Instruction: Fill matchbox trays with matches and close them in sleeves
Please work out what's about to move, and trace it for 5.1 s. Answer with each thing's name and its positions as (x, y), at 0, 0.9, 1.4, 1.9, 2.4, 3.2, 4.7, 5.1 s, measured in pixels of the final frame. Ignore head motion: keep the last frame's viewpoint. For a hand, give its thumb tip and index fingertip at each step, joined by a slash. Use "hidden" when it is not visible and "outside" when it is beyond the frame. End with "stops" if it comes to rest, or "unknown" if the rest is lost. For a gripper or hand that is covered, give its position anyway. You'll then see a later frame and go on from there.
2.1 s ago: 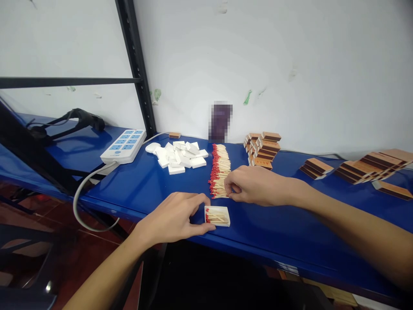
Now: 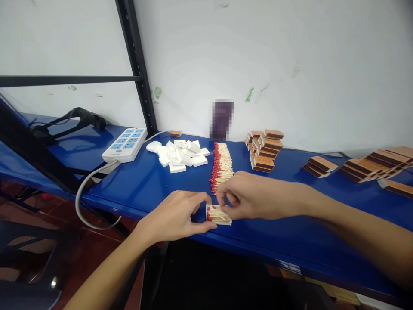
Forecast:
right hand: (229, 212)/(229, 213) (233, 192)/(235, 199) (226, 192)/(236, 201) (230, 209)/(232, 212) (228, 191)/(230, 196) (229, 196)/(231, 199) (232, 187)/(232, 192) (227, 190)/(229, 194)

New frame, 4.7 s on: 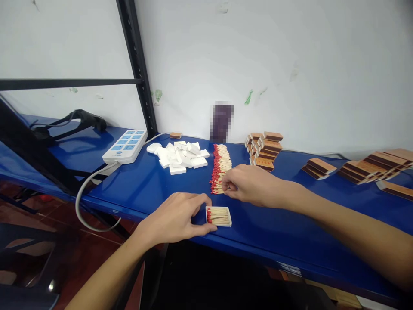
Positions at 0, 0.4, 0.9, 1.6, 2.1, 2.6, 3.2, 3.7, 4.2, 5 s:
red-tipped match: hidden hidden hidden hidden hidden hidden (217, 204) (201, 276) hidden hidden
right hand: (233, 189)/(233, 194) (227, 191)/(229, 195) (225, 216)/(229, 220) (235, 196)/(237, 201) (231, 202)/(234, 209) (225, 191)/(228, 197) (230, 208)/(234, 213) (227, 211)/(231, 213) (204, 307)/(198, 297) (231, 295)/(234, 307)

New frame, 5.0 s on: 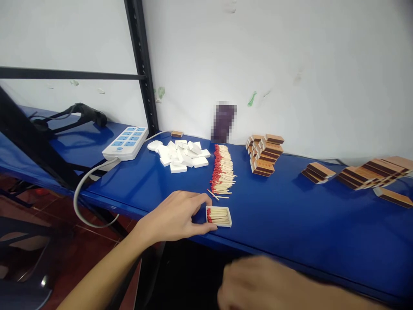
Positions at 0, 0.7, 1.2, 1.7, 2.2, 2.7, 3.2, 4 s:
left hand: (217, 227)/(209, 213) (216, 229)/(208, 212) (216, 228)/(207, 214) (216, 228)/(208, 213) (215, 227)/(207, 212) (213, 226)/(214, 201) (213, 223)/(213, 208) (213, 223)/(214, 207)
right hand: (230, 295)/(232, 307) (224, 196)/(225, 200) (219, 195)/(220, 200) (228, 200)/(232, 203) (230, 215)/(236, 219) (242, 187)/(241, 191) (234, 189)/(235, 194) (234, 193)/(234, 198)

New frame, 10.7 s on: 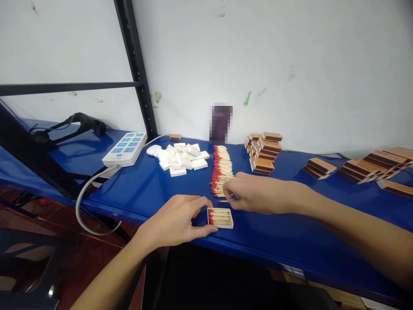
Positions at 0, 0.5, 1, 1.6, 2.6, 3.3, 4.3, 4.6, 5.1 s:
white matchbox tray: (220, 218) (220, 219) (220, 219) (221, 217) (218, 218) (220, 219) (221, 213) (222, 213) (219, 208)
brown matchbox sleeve: (265, 164) (265, 164) (265, 164) (265, 164) (265, 164) (265, 164) (265, 164) (266, 160) (250, 195)
left hand: (217, 228)/(212, 212) (218, 228)/(210, 215) (218, 228)/(211, 213) (217, 228)/(212, 212) (217, 228)/(210, 214) (217, 227)/(210, 213) (215, 221)/(219, 201) (215, 219)/(218, 201) (215, 215)/(213, 206)
right hand: (236, 203)/(239, 207) (226, 214)/(228, 218) (223, 211)/(230, 215) (227, 194)/(235, 197) (229, 217)/(232, 219) (229, 211)/(235, 213) (315, 153)/(311, 147) (272, 166)/(267, 158) (263, 202)/(253, 196)

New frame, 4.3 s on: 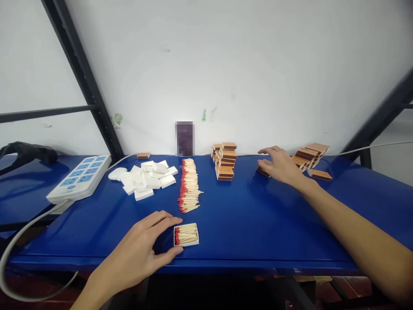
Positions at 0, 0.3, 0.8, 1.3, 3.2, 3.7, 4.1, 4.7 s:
brown matchbox sleeve: (225, 171) (226, 171) (209, 210) (205, 230) (270, 160) (271, 160) (268, 162) (268, 162)
left hand: (179, 246)/(184, 222) (179, 244)/(183, 222) (179, 240)/(178, 229) (181, 247)/(176, 234) unknown
right hand: (260, 159)/(257, 154) (230, 176)/(227, 169) (220, 215)/(211, 211) (210, 242)/(207, 230) (269, 166)/(271, 158) (269, 165)/(271, 158) (257, 161)/(263, 159) (227, 184)/(221, 178)

